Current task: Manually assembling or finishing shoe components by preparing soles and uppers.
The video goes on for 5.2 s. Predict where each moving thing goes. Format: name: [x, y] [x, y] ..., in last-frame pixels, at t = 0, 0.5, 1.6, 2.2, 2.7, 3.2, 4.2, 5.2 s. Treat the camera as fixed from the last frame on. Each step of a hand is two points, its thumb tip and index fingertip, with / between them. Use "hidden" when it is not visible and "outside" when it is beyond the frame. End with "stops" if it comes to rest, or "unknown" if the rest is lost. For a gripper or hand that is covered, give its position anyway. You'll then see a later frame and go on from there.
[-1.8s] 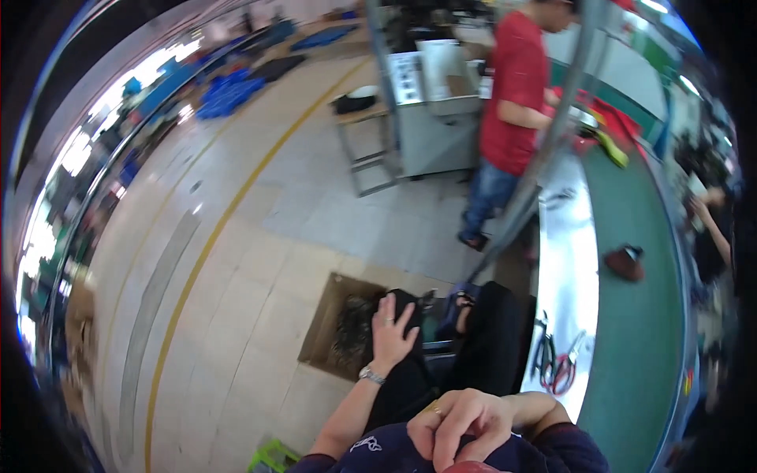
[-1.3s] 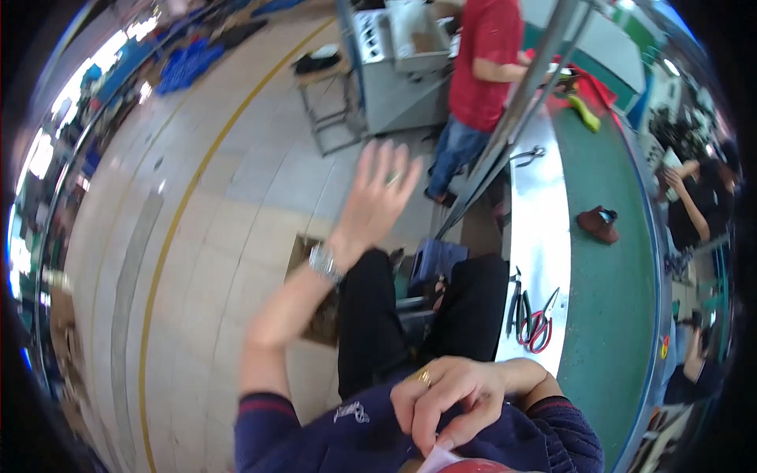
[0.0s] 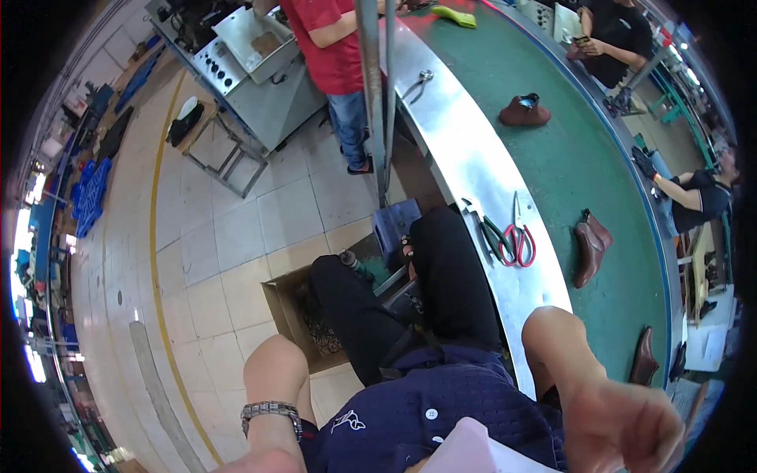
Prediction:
brown leather ankle boot: [524, 112] [524, 112] [525, 126] [395, 256] [389, 263] [385, 287] [368, 285] [334, 309]

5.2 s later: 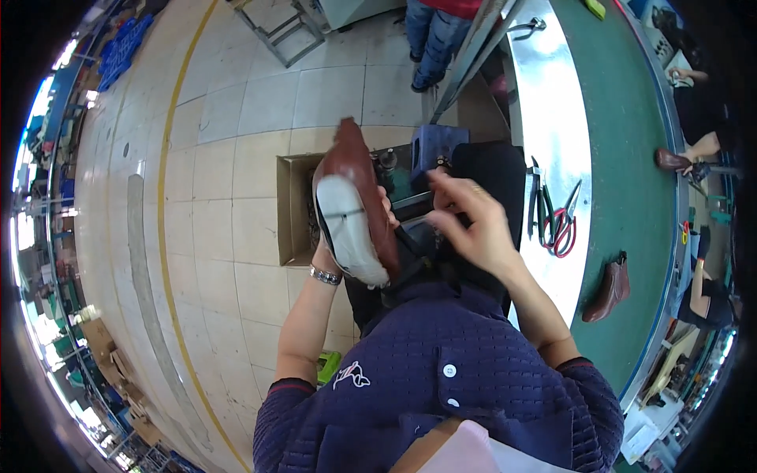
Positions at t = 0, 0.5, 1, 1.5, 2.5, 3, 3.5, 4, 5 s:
brown leather ankle boot: [352, 213] [392, 199] [407, 203] [412, 198] [411, 199] [414, 197] [415, 197] [406, 199] [390, 199]
green-handled lasting pliers: [539, 199] [535, 191] [481, 174] [430, 163] [423, 161] [410, 129] [394, 134] [403, 138] [548, 162]
thin black band: [344, 214] [380, 159] [396, 170] [406, 167] [400, 166] [403, 163] [402, 161] [396, 161] [380, 161]
left hand: [347, 193]/[383, 192] [376, 180]/[415, 184] [364, 162]/[379, 152] [393, 142]/[392, 127] [388, 143]/[390, 127] [387, 136]/[385, 125] [384, 139]/[384, 125] [388, 153]/[386, 124] [372, 145]/[366, 132]
right hand: [432, 220]/[435, 177] [535, 196]/[549, 185] [480, 187]/[471, 161] [430, 165]/[427, 140] [433, 181]/[425, 137] [432, 156]/[411, 103] [416, 139]/[391, 95] [430, 149]/[398, 111] [550, 236]/[551, 235]

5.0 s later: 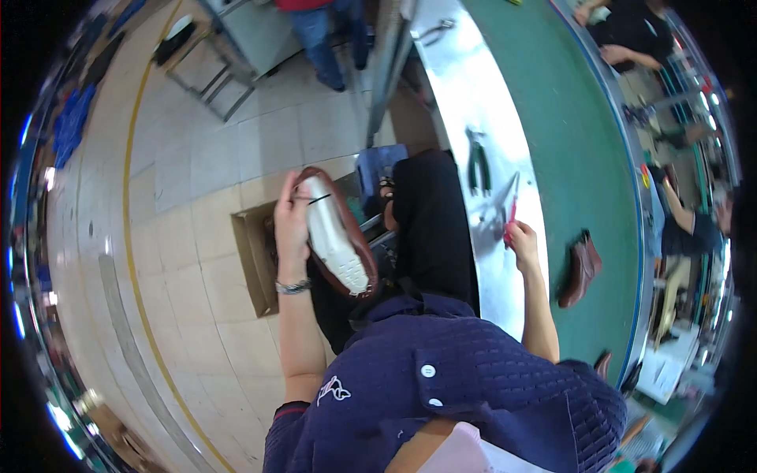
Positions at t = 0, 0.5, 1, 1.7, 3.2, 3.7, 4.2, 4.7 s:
red-handled scissors: [511, 215] [390, 251] [433, 226] [510, 214] [490, 135] [465, 166] [460, 168] [487, 129]
thin black band: [318, 199] [326, 196] [326, 192] [259, 206] hidden hidden hidden hidden
left hand: [306, 186]/[300, 174] [328, 231]/[320, 218] [324, 199]/[318, 189] [274, 208]/[281, 208] [456, 131]/[462, 115] [439, 163]/[432, 164] [425, 184]/[419, 185] [459, 132]/[451, 125]
right hand: [504, 226]/[505, 224] [392, 246]/[380, 281] [424, 242]/[425, 254] [503, 222]/[523, 219] [497, 145]/[483, 135] [489, 164]/[483, 175] [489, 163]/[479, 175] [513, 130]/[497, 137]

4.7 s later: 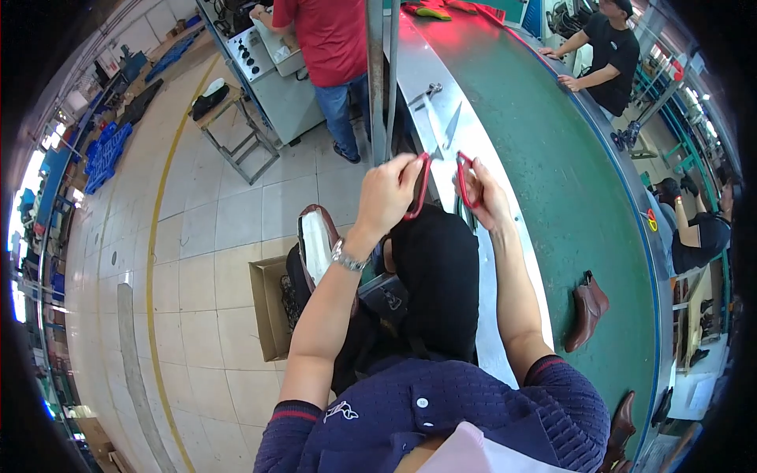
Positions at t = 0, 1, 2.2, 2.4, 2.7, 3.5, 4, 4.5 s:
brown leather ankle boot: [319, 248] [335, 258] [281, 232] [291, 219] [314, 221] [264, 242] [271, 252] [319, 297]
red-handled scissors: [442, 160] [493, 241] stops
left hand: [418, 164]/[415, 162] [334, 246]/[333, 242] [279, 260]/[255, 220] [296, 216]/[277, 198] [326, 214]/[297, 207] [264, 227]/[268, 218] [249, 245]/[265, 218] [307, 298]/[319, 260]
right hand: [474, 162]/[462, 171] [412, 218]/[412, 205] [337, 259]/[307, 222] [334, 240]/[317, 216] [335, 229]/[333, 217] [282, 255]/[290, 238] [291, 284]/[299, 254] [351, 339]/[335, 284]

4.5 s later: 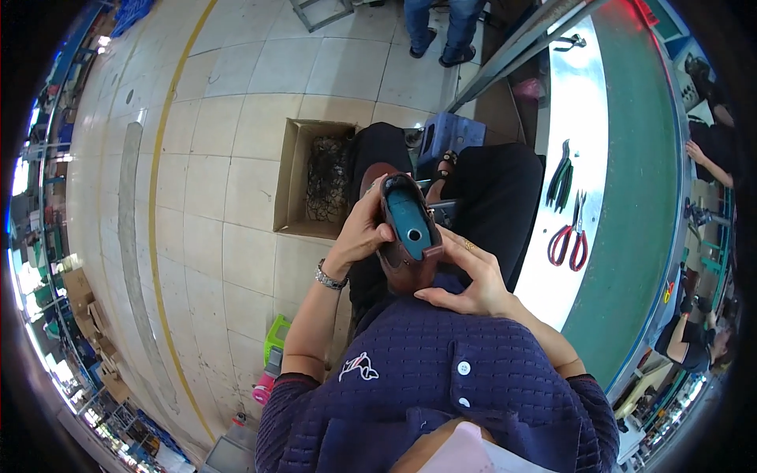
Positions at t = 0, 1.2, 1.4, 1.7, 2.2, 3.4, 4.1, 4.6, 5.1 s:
brown leather ankle boot: [402, 231] [415, 180] [415, 182] [423, 180] [470, 137] [476, 131] [464, 127] [464, 127] [472, 129]
green-handled lasting pliers: [561, 176] [565, 172] [564, 171] [569, 180] [549, 203] [508, 145] [521, 117] [517, 122] [505, 128]
left hand: [391, 233]/[407, 174] [398, 179]/[397, 180] [396, 186]/[384, 201] [406, 197]/[394, 211] [494, 128]/[495, 111] [475, 154]/[482, 110] [473, 147]/[481, 113] [473, 148]/[481, 116] [475, 148]/[482, 121]
right hand: [422, 296]/[431, 225] [554, 169]/[577, 166] [557, 171]/[573, 170] [575, 177]/[566, 175] [548, 203]/[558, 181] [510, 170]/[517, 133] [520, 139]/[524, 97] [523, 137]/[530, 99] [510, 140]/[514, 99]

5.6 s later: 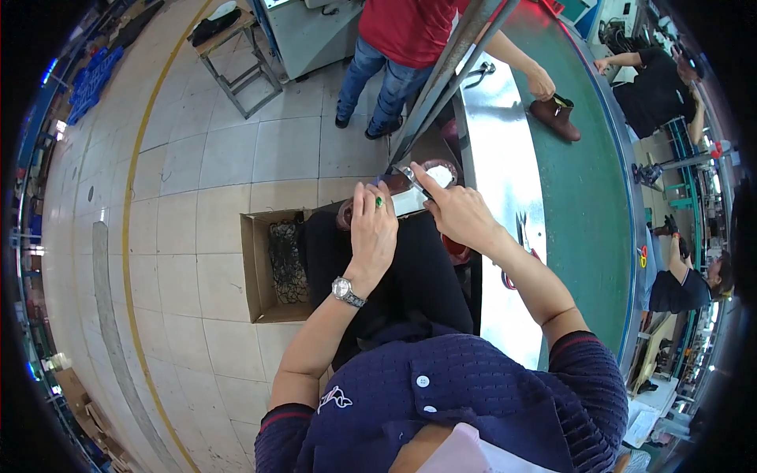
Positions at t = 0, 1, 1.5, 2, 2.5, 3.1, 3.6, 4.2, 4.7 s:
brown leather ankle boot: [400, 196] [395, 197] [394, 231] [363, 257] stops
green-handled lasting pliers: [419, 186] [386, 182] [433, 200] [365, 271] [371, 279] [340, 226] [335, 211] [339, 238] [357, 243]
left hand: [381, 212]/[377, 181] [369, 229]/[356, 185] [386, 265]/[334, 216] [345, 274]/[338, 260] [333, 255]/[346, 230] [357, 245]/[348, 222] [355, 246]/[347, 219] [361, 258]/[350, 226] [357, 263]/[350, 233]
right hand: [430, 201]/[419, 159] [396, 216]/[392, 168] [440, 219]/[435, 186] [392, 287]/[364, 257] [398, 292]/[365, 264] [363, 228]/[323, 204] [368, 227]/[331, 200] [372, 250]/[338, 222] [387, 256]/[355, 230]

